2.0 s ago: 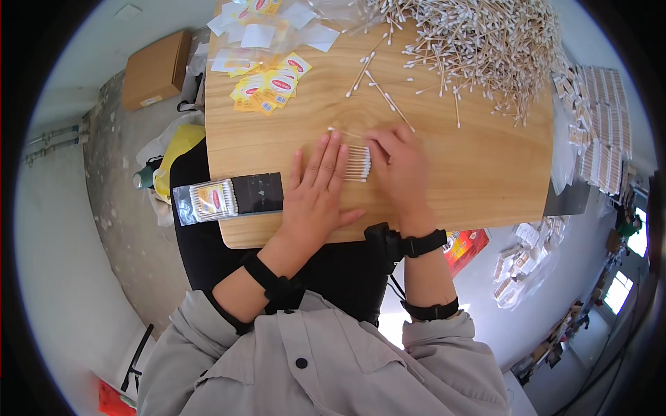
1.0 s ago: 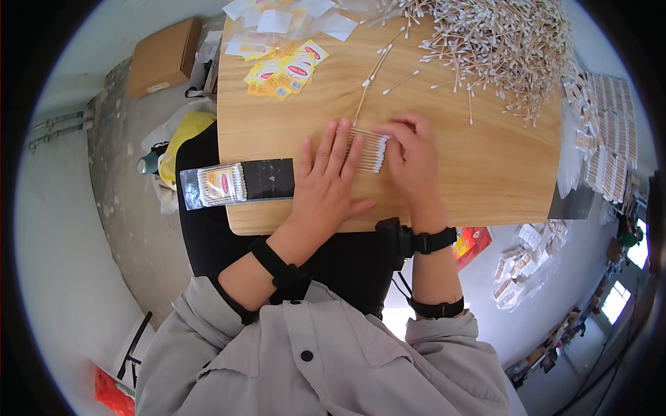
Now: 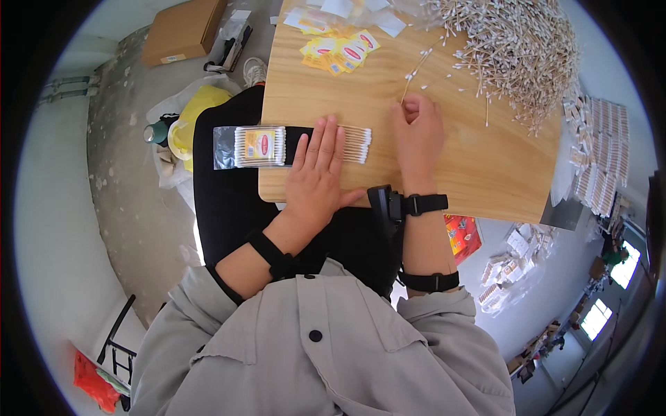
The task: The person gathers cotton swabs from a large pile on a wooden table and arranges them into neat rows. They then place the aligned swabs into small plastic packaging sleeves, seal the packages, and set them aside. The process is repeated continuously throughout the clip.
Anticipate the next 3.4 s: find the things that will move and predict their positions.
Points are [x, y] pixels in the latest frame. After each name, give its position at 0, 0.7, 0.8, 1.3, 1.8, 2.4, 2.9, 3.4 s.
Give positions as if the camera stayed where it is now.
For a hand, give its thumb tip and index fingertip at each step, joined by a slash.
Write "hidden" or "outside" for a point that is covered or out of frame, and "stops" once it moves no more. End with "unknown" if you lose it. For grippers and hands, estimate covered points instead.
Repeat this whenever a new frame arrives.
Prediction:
row of cotton swabs: [352, 145] [353, 148] [352, 147] [349, 147] [340, 146] [331, 150] stops
cotton swab: [406, 90] [392, 94] [378, 98] hidden hidden hidden hidden hidden
left hand: [358, 195]/[339, 127] [358, 197]/[339, 130] [358, 196]/[340, 131] [355, 196]/[338, 132] [341, 180]/[328, 132] [349, 197]/[324, 134] [324, 176]/[311, 125] [341, 192]/[323, 134]
right hand: [399, 109]/[409, 101] [395, 117]/[400, 105] [387, 119]/[386, 109] [377, 125]/[370, 109] [364, 125]/[358, 106] [361, 121]/[370, 95] [351, 116]/[358, 93] [349, 116]/[356, 95]

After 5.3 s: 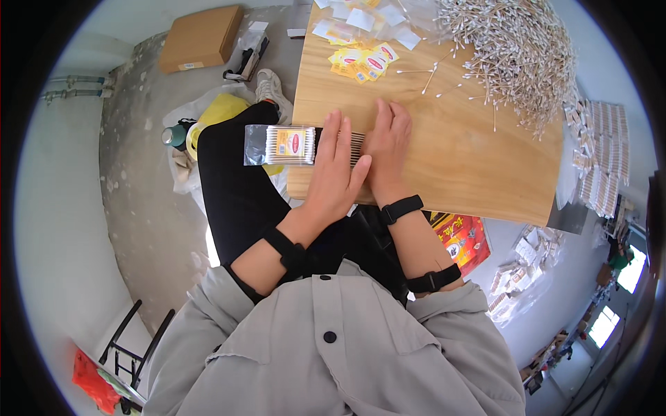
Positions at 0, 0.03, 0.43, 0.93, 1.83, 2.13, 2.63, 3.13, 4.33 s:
row of cotton swabs: [354, 149] [354, 149] [354, 148] [357, 148] [361, 151] [363, 152] [358, 150] [345, 150] [340, 150]
left hand: [362, 160]/[346, 119] [364, 157]/[348, 118] [348, 147]/[337, 107] [354, 150]/[339, 108] [375, 192]/[357, 129] [377, 194]/[359, 131] [369, 183]/[355, 131] [334, 170]/[332, 129] [267, 122]/[280, 133]
right hand: [376, 122]/[381, 101] [376, 123]/[382, 101] [415, 131]/[410, 114] [395, 128]/[391, 110] [389, 117]/[391, 112] [396, 119]/[399, 104] [371, 124]/[380, 102] [370, 119]/[375, 101] [367, 118]/[372, 99]

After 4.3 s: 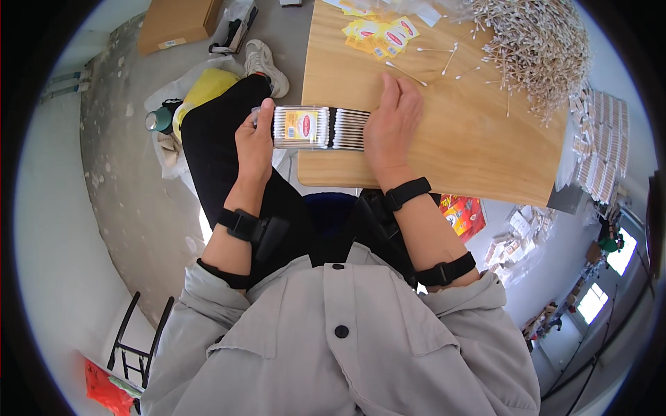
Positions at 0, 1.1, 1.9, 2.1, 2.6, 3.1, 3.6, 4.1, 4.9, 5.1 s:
row of cotton swabs: [351, 130] [344, 129] [315, 127] hidden hidden hidden hidden hidden hidden hidden
clear swab sleeve with yellow label: [297, 127] [301, 124] [302, 126] [303, 127] [280, 130] [286, 130] stops
cotton swab: [406, 74] [406, 74] [406, 74] [406, 74] [404, 72] [409, 104] [422, 119] hidden hidden hidden
pair of cotton swabs: hidden hidden hidden hidden hidden hidden hidden hidden [491, 89] [445, 95]
left hand: [266, 100]/[280, 111] [272, 99]/[284, 113] [274, 103]/[285, 114] [272, 104]/[281, 115] [234, 111]/[239, 107] [401, 148]/[408, 103] [406, 161]/[420, 116] [418, 156]/[430, 109] [420, 163]/[435, 120] [426, 167]/[441, 119]
right hand: [381, 96]/[387, 75] [400, 116]/[402, 98] [345, 112]/[341, 90] [363, 113]/[358, 88] [397, 89]/[414, 72] [443, 66]/[470, 74] [440, 79]/[449, 73] [454, 46]/[456, 42] [485, 101]/[493, 96] [461, 106]/[464, 98]

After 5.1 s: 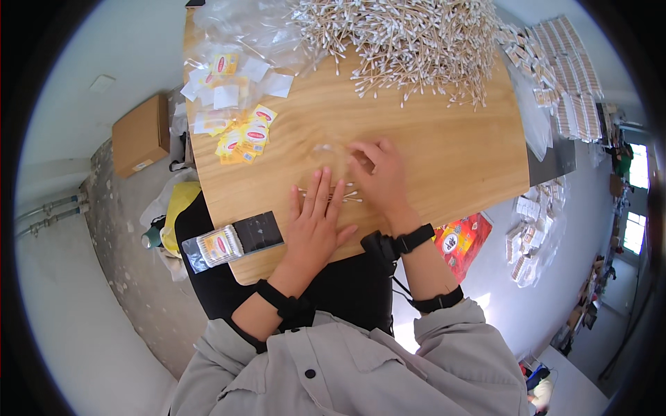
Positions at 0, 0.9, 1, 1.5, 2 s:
pair of cotton swabs: hidden [379, 117] [355, 135] [327, 173] hidden
left hand: [352, 227]/[340, 178] [349, 249]/[339, 198] [347, 256]/[339, 205] [346, 242]/[322, 182] [343, 254]/[320, 193]
right hand: [359, 152]/[360, 141] [378, 134]/[379, 128] [365, 148]/[365, 141] [343, 171]/[341, 168] [355, 106]/[367, 97]

